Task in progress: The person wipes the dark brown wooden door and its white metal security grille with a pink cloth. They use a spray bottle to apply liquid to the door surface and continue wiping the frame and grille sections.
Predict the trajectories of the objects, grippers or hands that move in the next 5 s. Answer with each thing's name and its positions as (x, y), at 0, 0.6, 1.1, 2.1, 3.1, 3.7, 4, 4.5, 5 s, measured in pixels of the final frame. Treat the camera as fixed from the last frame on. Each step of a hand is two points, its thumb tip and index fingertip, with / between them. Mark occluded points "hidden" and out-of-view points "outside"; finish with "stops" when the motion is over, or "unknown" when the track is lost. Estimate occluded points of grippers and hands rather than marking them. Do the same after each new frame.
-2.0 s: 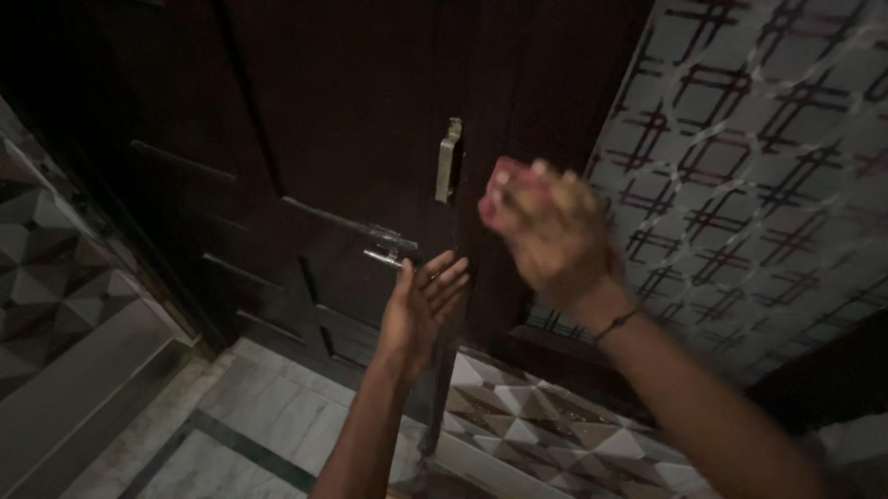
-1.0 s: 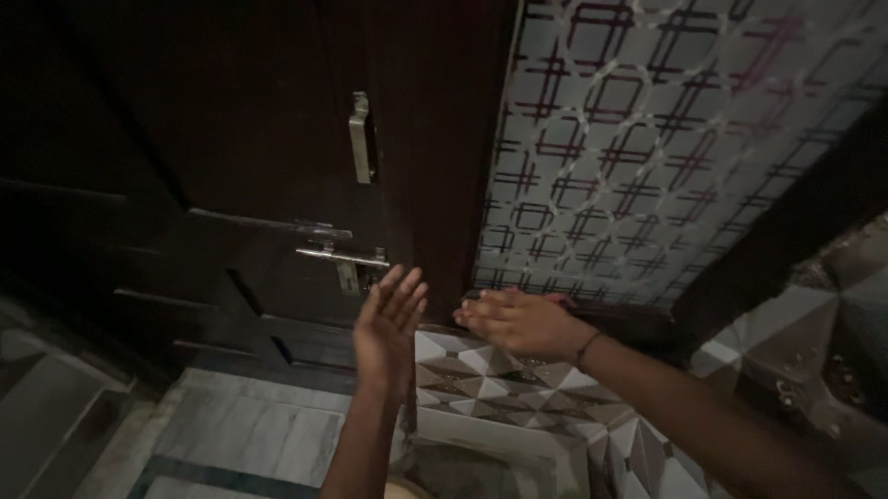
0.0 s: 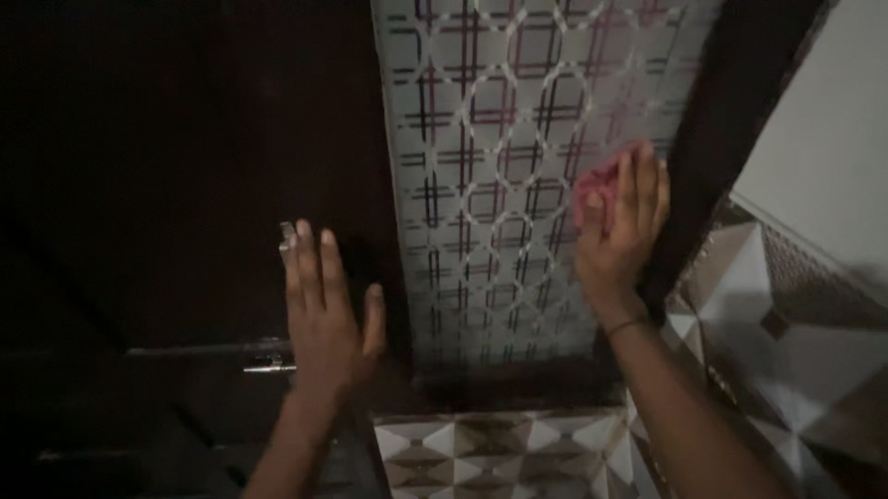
pink cloth: (599, 194) (431, 257) (524, 258) (414, 247) hidden hidden hidden outside hidden
dark wooden window shutter with patterned glass: (527, 187) (527, 187) (541, 130) (601, 56) outside outside outside outside outside
left hand: (371, 287)/(323, 237) (382, 257)/(329, 207) (399, 242)/(311, 203) (465, 422)/(401, 369) outside outside outside outside unknown
right hand: (593, 192)/(624, 153) (443, 288)/(421, 267) (534, 261)/(536, 231) (378, 222)/(423, 122) unknown

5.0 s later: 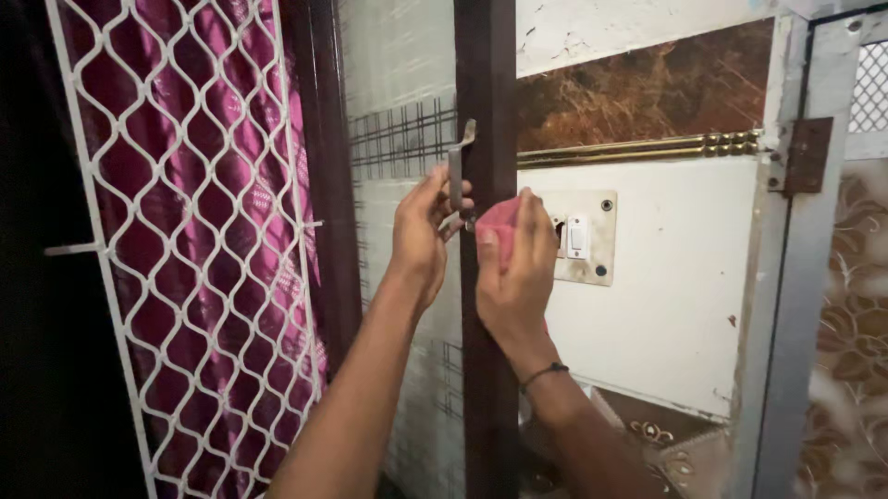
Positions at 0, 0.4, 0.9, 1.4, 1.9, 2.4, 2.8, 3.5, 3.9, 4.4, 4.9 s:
pink cloth: (499, 231) (472, 317) (451, 182) (412, 238) (413, 181) (405, 244) (415, 205) (415, 261) (418, 226) (419, 253) (447, 277)
dark wooden window shutter with patterned glass: (423, 236) (422, 225) (409, 193) (391, 207) (384, 214) (382, 211) (389, 217) (394, 229) (393, 236) (397, 260) (402, 261)
left hand: (435, 177)/(455, 168) (407, 187)/(430, 177) (374, 188)/(409, 173) (327, 190)/(372, 174) (330, 188)/(379, 172) (319, 191)/(366, 175) (329, 188)/(376, 172) (329, 190)/(374, 174) (344, 188)/(376, 173) (358, 191)/(379, 177) (399, 205)/(388, 168)
right hand: (490, 240)/(529, 197) (464, 326)/(488, 283) (439, 186)/(478, 135) (404, 250)/(435, 193) (402, 189)/(434, 131) (395, 253)/(428, 201) (402, 209)/(433, 154) (404, 270)/(433, 216) (407, 231)/(431, 175) (407, 259)/(432, 206) (421, 294)/(435, 251)

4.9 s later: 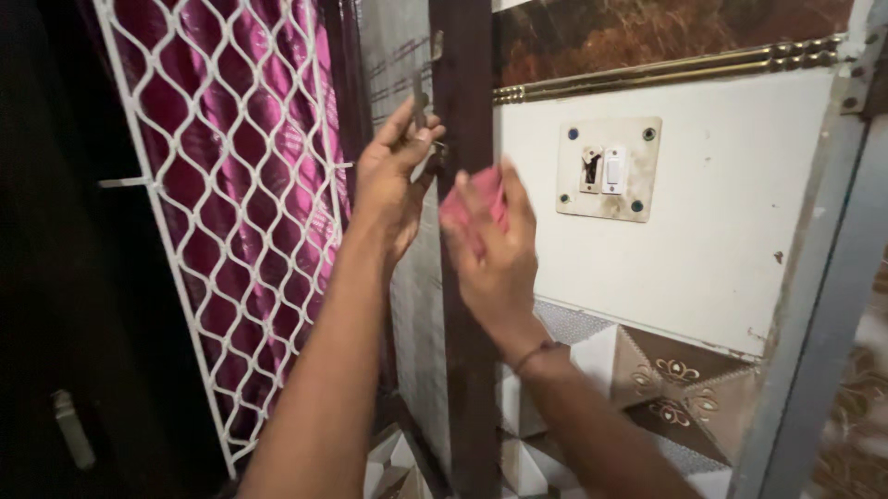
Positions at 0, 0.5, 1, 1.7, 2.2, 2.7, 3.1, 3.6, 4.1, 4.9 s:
pink cloth: (475, 205) (461, 256) (468, 234) (472, 364) (478, 234) (476, 364) (481, 280) (485, 449) (511, 318) (514, 449)
dark wooden window shutter with patterned glass: (430, 194) (431, 205) (432, 228) (441, 268) (443, 267) (442, 274) (446, 275) (447, 292) (457, 300) (459, 319)
left hand: (426, 135)/(415, 97) (412, 246)/(422, 220) (405, 275)/(428, 259) (404, 296)/(428, 281) (409, 304)/(437, 292) (405, 306)/(435, 293) (417, 328)/(442, 311) (427, 345)/(442, 326) (447, 386)/(462, 371) (455, 418)/(466, 401)
right hand: (448, 223)/(462, 178) (452, 273)/(469, 223) (458, 248)/(476, 198) (460, 374)/(481, 330) (463, 245)/(503, 196) (467, 374)/(496, 331) (469, 291)/(508, 245) (474, 461)/(509, 414) (497, 333)/(543, 283) (512, 442)/(533, 399)

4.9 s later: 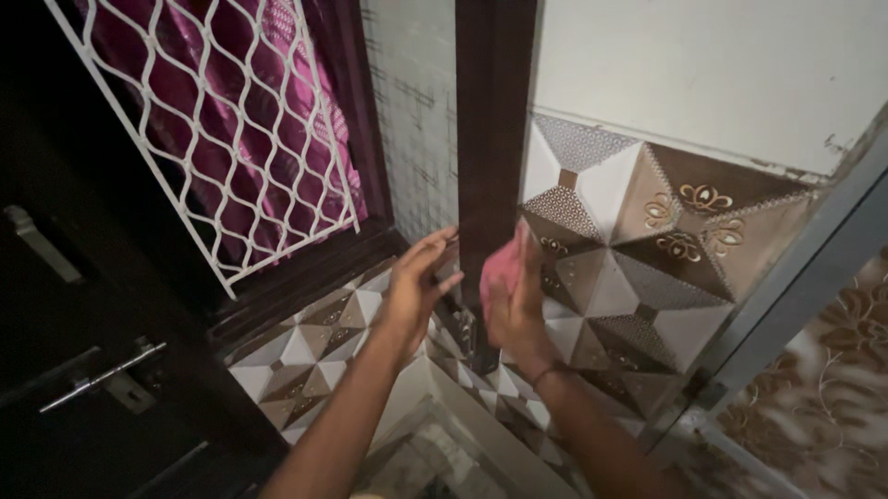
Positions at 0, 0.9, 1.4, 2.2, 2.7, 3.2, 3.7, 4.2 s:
pink cloth: (499, 274) (494, 351) (534, 292) (533, 325) (483, 364) (490, 318) (499, 326) (483, 368)
dark wooden window shutter with patterned glass: (447, 132) (441, 163) (442, 179) (442, 196) (441, 210) (442, 216) (443, 224) (440, 229)
left hand: (437, 241)/(453, 227) (441, 273)/(452, 259) (460, 328)/(456, 310) (467, 328)/(451, 315) (462, 331)/(443, 317) stops
right hand: (498, 267)/(527, 227) (492, 336)/(506, 305) (528, 271)/(540, 249) (533, 318)/(543, 297) (489, 380)/(480, 360) (496, 322)/(488, 297) (503, 329)/(496, 305) (487, 378)/(479, 361)

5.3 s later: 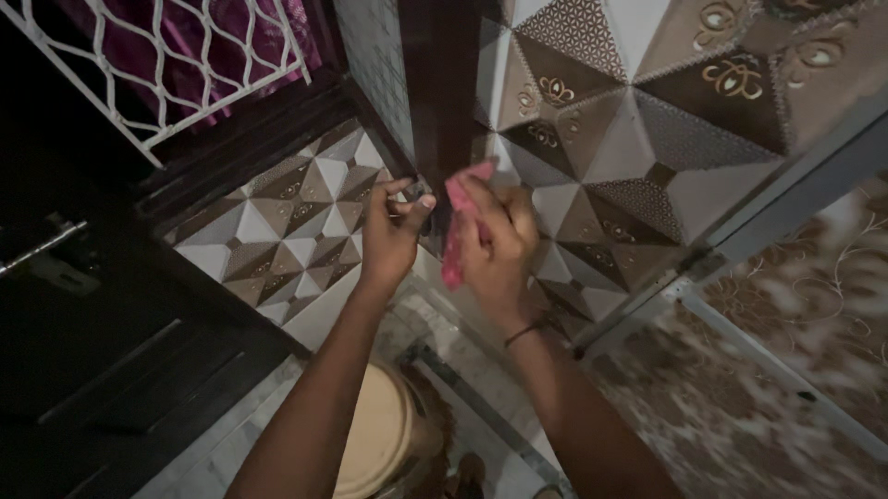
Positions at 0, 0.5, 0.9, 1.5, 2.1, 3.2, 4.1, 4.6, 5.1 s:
pink cloth: (465, 211) (457, 271) (472, 196) (483, 194) (456, 235) (463, 219) (455, 244) (416, 216) (412, 224)
dark wooden window shutter with patterned glass: (402, 76) (406, 78) (411, 81) (420, 70) (419, 66) (421, 65) (414, 40) (412, 7) (409, 15)
left hand: (430, 199)/(409, 183) (431, 200)/(409, 186) (438, 201)/(415, 184) (449, 199)/(425, 185) (448, 196)/(424, 181) (453, 196)/(427, 180) (456, 199)/(441, 185) (450, 200)/(450, 184) (438, 201)/(452, 185)
right hand: (467, 215)/(465, 182) (455, 274)/(450, 256) (483, 199)/(485, 165) (486, 210)/(483, 178) (464, 245)/(470, 201) (489, 218)/(488, 170) (469, 231)/(480, 206) (425, 188)/(440, 168) (422, 193)/(438, 162)

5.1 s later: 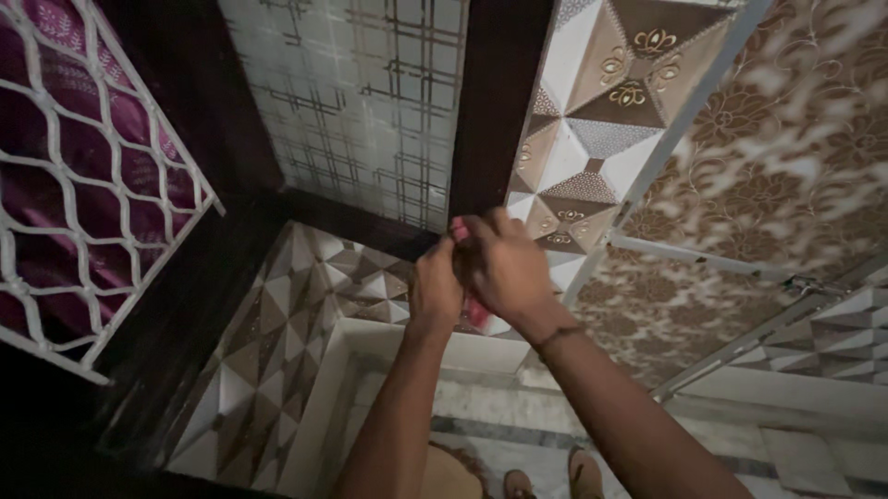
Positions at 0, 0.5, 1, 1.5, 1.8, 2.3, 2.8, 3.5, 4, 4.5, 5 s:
pink cloth: (470, 277) (508, 299) (481, 275) (469, 274) (502, 300) (471, 271) (533, 246) (496, 263) (531, 112) (493, 227) (393, 244)
dark wooden window shutter with patterned glass: (382, 118) (379, 120) (377, 121) (375, 117) (374, 114) (372, 108) (375, 91) (357, 58) outside outside outside
left hand: (454, 254)/(457, 237) (470, 252)/(460, 249) (464, 256)/(456, 248) (456, 257)/(458, 249) (470, 253)/(461, 254) (457, 247)/(453, 243) (466, 248)/(450, 236) (437, 195)/(424, 168) (522, 52)/outside (562, 22)/outside outside
right hand: (467, 249)/(467, 220) (504, 273)/(504, 250) (482, 254)/(483, 237) (464, 230)/(463, 215) (502, 269)/(503, 256) (471, 240)/(475, 223) (548, 217)/(554, 197) (509, 237)/(511, 220) (548, 76)/(556, 42) (504, 191)/(486, 183) (397, 218)/(381, 192)

